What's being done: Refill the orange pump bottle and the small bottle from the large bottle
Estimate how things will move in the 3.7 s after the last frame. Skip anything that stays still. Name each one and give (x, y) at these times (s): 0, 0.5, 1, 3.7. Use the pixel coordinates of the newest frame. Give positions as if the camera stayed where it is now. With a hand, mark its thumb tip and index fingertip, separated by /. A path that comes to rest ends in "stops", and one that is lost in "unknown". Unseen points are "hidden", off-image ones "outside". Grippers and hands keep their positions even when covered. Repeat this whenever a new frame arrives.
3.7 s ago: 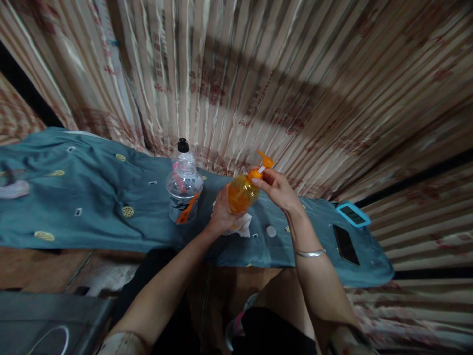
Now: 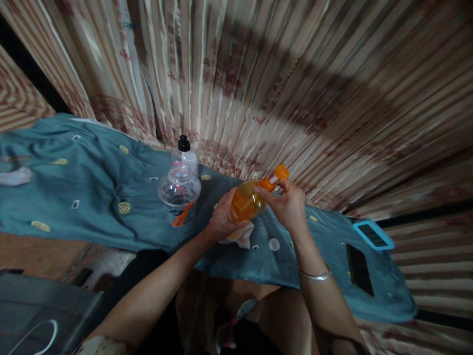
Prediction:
white tissue: (242, 237) (242, 237) (242, 237) (259, 208)
right hand: (253, 190)/(265, 183) (257, 192)/(263, 179) (261, 197)/(261, 180) (253, 198)/(264, 190)

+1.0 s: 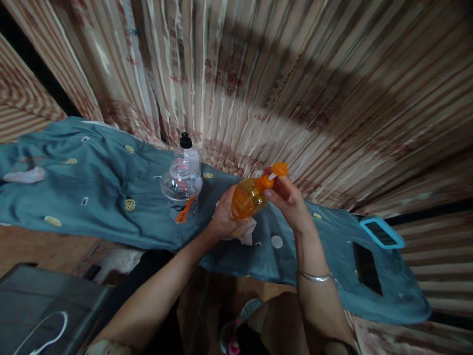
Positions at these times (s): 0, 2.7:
white tissue: (245, 233) (259, 203)
right hand: (260, 190)/(261, 175) (253, 192)/(264, 185)

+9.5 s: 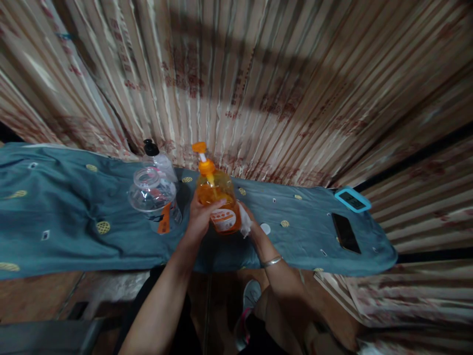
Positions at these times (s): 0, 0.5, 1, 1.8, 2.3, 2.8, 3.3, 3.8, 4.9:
orange pump bottle: (217, 196) (216, 192) (206, 188) (251, 181) (281, 182) (283, 187) stops
white tissue: hidden hidden (226, 246) (247, 229) (247, 229) (247, 229) (247, 229) (227, 229) (218, 228)
left hand: (225, 199)/(211, 189) (226, 194)/(208, 184) (219, 195)/(199, 185) (257, 195)/(239, 179) (284, 199)/(268, 176) (280, 217)/(265, 192) (245, 236)/(237, 208) (206, 234)/(170, 210) (180, 215)/(138, 197)

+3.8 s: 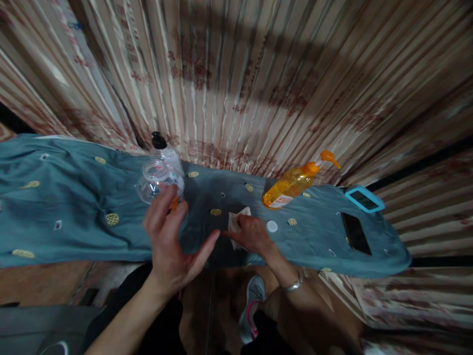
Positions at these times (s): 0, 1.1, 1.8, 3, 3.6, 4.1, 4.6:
large clear bottle with orange label: (158, 187) (164, 193) (174, 193) (172, 192) (166, 195) stops
small bottle with black pump and pink label: (169, 160) (169, 160) (169, 160) (190, 157) (238, 203) (242, 203) (242, 207)
white tissue: (237, 225) (226, 224) (219, 224) (210, 220) stops
left hand: (215, 229)/(181, 203) (187, 209)/(145, 190) (190, 208)/(166, 194) (191, 210)/(142, 190) (242, 235)/(223, 198) (244, 222)/(231, 198) (245, 224)/(234, 202)
right hand: (225, 230)/(234, 225) (233, 214)/(236, 204) (223, 217)/(225, 207) (180, 150)/(191, 151) (238, 201)/(248, 200) (250, 200)/(258, 184) (250, 199)/(253, 191)

